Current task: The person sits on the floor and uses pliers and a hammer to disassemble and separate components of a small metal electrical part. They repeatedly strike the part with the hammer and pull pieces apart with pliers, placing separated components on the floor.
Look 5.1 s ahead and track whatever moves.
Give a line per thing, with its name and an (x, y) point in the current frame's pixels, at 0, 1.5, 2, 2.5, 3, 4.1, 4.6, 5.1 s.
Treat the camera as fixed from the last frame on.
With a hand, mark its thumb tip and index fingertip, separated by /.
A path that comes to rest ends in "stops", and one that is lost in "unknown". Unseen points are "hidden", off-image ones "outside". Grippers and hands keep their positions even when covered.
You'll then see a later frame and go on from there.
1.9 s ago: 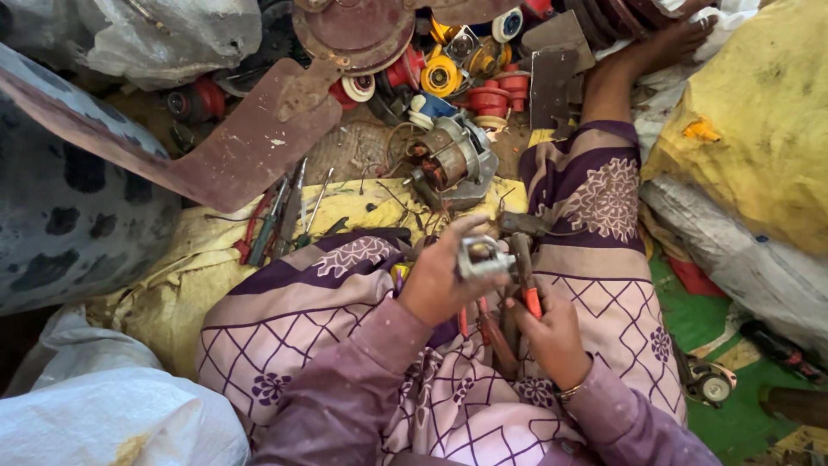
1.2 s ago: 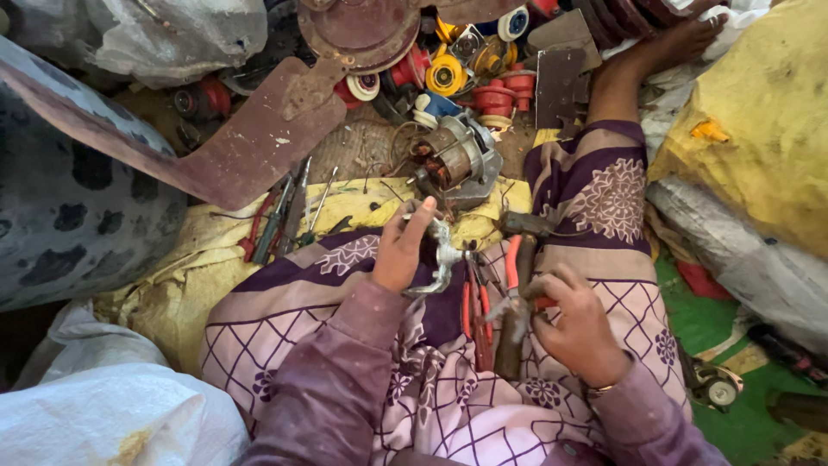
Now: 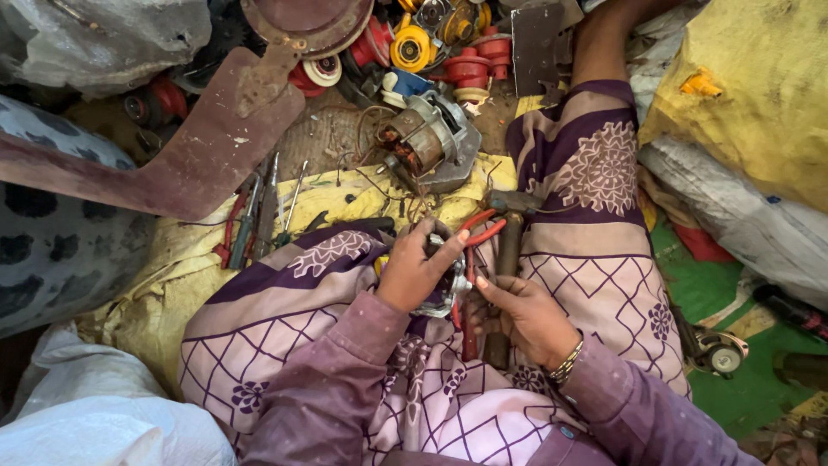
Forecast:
silver cast metal motor bracket: (449, 278) (465, 283) (462, 280) (455, 279) (454, 299) (450, 284) (458, 287) (462, 292)
left hand: (464, 238)/(443, 240) (478, 243)/(457, 243) (474, 242)/(451, 243) (462, 231)/(446, 241) (484, 264)/(476, 263) (467, 240)/(433, 230) (464, 240)/(450, 248) (489, 259)/(446, 240)
right hand: (485, 282)/(471, 287) (492, 282)/(485, 292) (491, 277)/(476, 288) (494, 276)/(486, 277) (490, 319)/(476, 330) (471, 306)/(474, 301) (488, 293)/(488, 290) (495, 287)/(481, 288)

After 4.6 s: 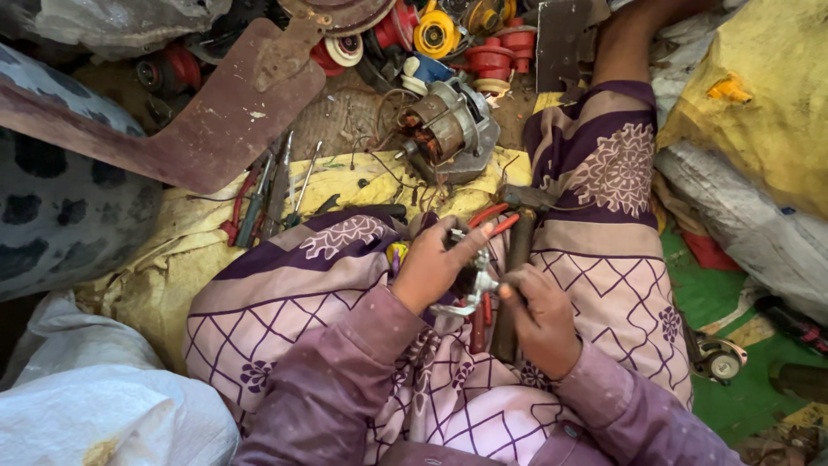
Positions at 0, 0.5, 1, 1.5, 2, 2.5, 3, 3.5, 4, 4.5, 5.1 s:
silver cast metal motor bracket: (474, 282) (478, 288) (495, 284) (509, 267) (490, 252) (497, 258) (493, 252) (500, 258) (489, 254) (497, 252) (475, 288)
left hand: (485, 235)/(467, 243) (512, 255)/(468, 233) (485, 227)/(485, 263) (528, 307)/(502, 209) (494, 247)/(479, 249) (505, 268)/(476, 247) (497, 248)/(480, 251) (509, 270)/(479, 246) (480, 228)/(495, 237) (489, 236)/(489, 251) (484, 259)/(483, 278)
right hand: (504, 290)/(504, 287) (509, 285)/(495, 285) (531, 277)/(524, 284) (544, 257)/(533, 271) (542, 249)/(523, 273) (521, 269)/(511, 271) (538, 259)/(524, 260) (524, 266)/(510, 269) (522, 276)/(508, 278) (525, 268)/(508, 274) (500, 323)/(485, 332)

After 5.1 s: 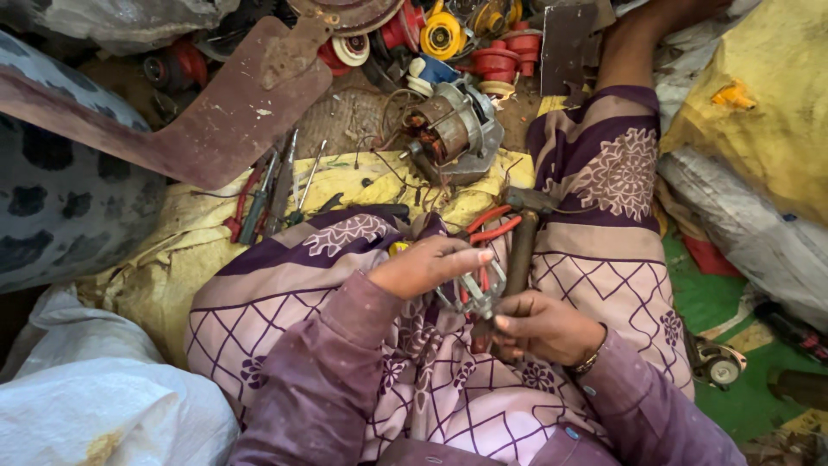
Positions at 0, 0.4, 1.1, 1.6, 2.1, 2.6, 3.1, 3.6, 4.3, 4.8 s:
silver cast metal motor bracket: (475, 287) (475, 288) (476, 293) (475, 287) (475, 289) (479, 294) (477, 293) (477, 291) (447, 242) (274, 142)
left hand: (484, 258)/(483, 277) (492, 264)/(457, 278) (494, 279)/(465, 280) (492, 263)/(477, 274) (493, 268)/(468, 274) (496, 278)/(464, 278) (495, 274)/(460, 279) (494, 276)/(461, 279) (443, 211)/(457, 229) (201, 163)/(266, 123)
right hand: (499, 322)/(484, 332) (486, 328)/(482, 329) (483, 340)/(490, 343) (487, 318)/(476, 328) (483, 319)/(492, 305) (482, 329)/(483, 321) (481, 323)/(482, 317) (483, 324)/(485, 312) (494, 317)/(481, 300) (474, 170)/(453, 147)

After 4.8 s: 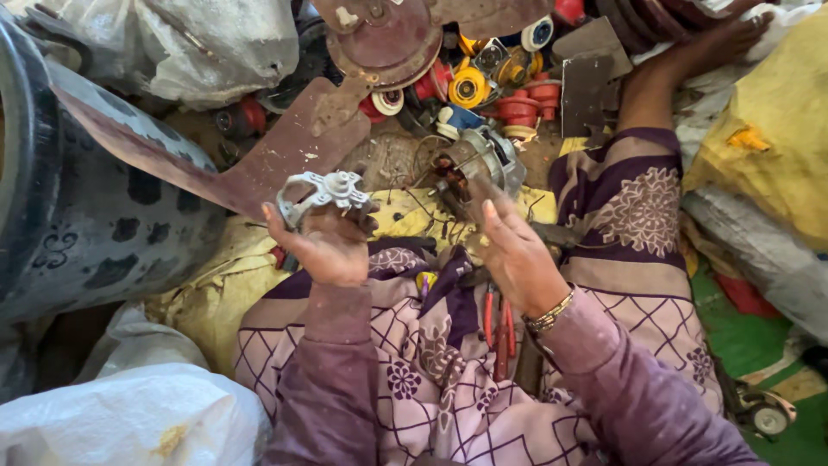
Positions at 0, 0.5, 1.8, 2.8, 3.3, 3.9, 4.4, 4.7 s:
silver cast metal motor bracket: (323, 195) (470, 292) (516, 266) (517, 272) (518, 272) (518, 273) (511, 274) (494, 283)
left hand: (265, 213)/(318, 180) (445, 247)/(494, 232) (467, 247)/(484, 239) (471, 258)/(486, 249) (473, 262)/(486, 252) (471, 265)/(485, 252) (464, 264)/(479, 247) (473, 252)/(486, 253)
right hand: (494, 218)/(476, 198) (547, 302)/(557, 264) (558, 269)/(522, 268) (552, 264)/(518, 268) (552, 265)/(520, 264) (554, 267)/(520, 264) (546, 270)/(515, 267) (514, 304)/(518, 255)

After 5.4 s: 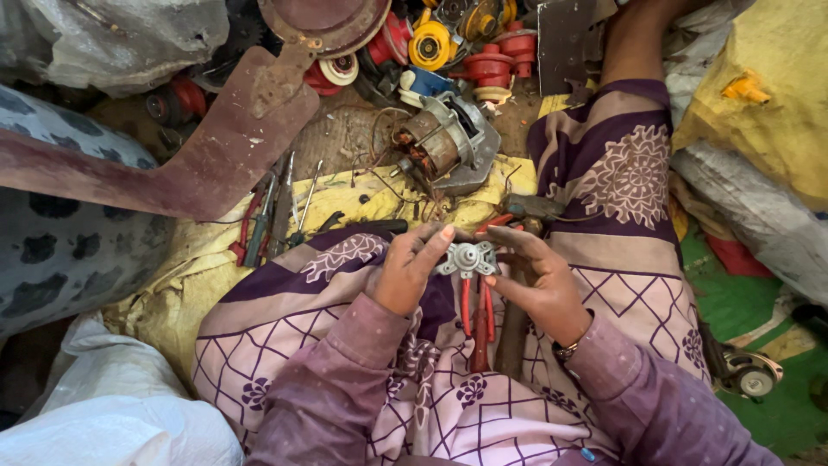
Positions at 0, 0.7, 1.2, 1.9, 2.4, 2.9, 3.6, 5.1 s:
silver cast metal motor bracket: (467, 259) (464, 262) (463, 281) (552, 211) (568, 184) (543, 194) (449, 119) (455, 138)
wooden-handled hammer: (515, 311) (515, 311) (515, 311) (515, 311) (515, 311) (515, 311) (686, 313) (494, 279)
small electric motor with copper windings: (437, 138) (437, 138) (437, 138) (453, 133) (406, 126) (332, 194) (272, 252) (272, 252)
left hand: (447, 233)/(465, 236) (424, 227)/(442, 248) (440, 244)/(428, 269) (458, 156)/(425, 74) (445, 160)/(389, 124) (391, 184)/(346, 116) (434, 142)/(425, 113) (453, 164)/(428, 130)
right hand: (489, 280)/(491, 231) (487, 295)/(484, 238) (487, 305)/(477, 275) (534, 222)/(530, 210) (553, 201)/(546, 194) (534, 221)/(545, 199) (525, 234)/(536, 207) (531, 286)/(538, 265)

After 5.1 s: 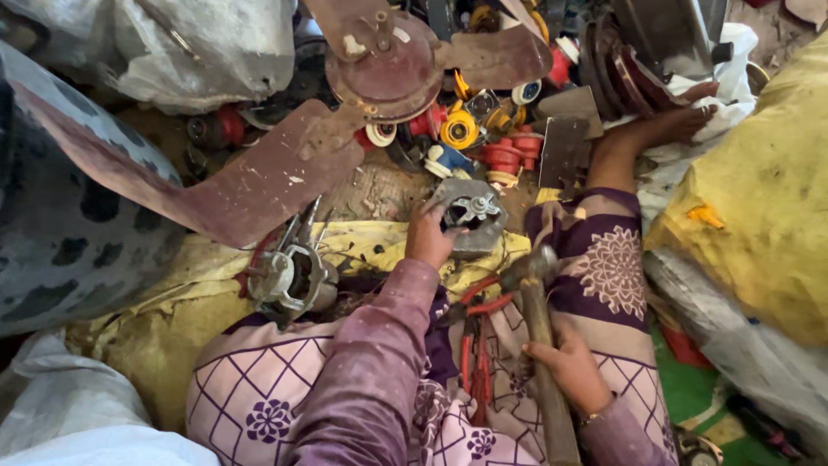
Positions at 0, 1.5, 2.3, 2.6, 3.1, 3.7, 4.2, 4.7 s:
silver cast metal motor bracket: (471, 210) (473, 224) (453, 203) (460, 225) (447, 236) stops
wooden-handled hammer: (540, 330) (602, 232) (534, 331) (495, 343) (518, 329) (528, 252) (546, 265) (509, 276)
left hand: (466, 231)/(449, 199) (464, 243)/(448, 212) (456, 223)/(438, 191) (450, 240)/(443, 211) (439, 249)/(429, 234) stops
right hand: (528, 347)/(532, 329) (582, 274)/(613, 232) (538, 364)/(552, 321) (506, 372)/(511, 338) (517, 355)/(533, 318) (517, 295)/(545, 251) (538, 311)/(574, 265) (508, 308)/(526, 267)

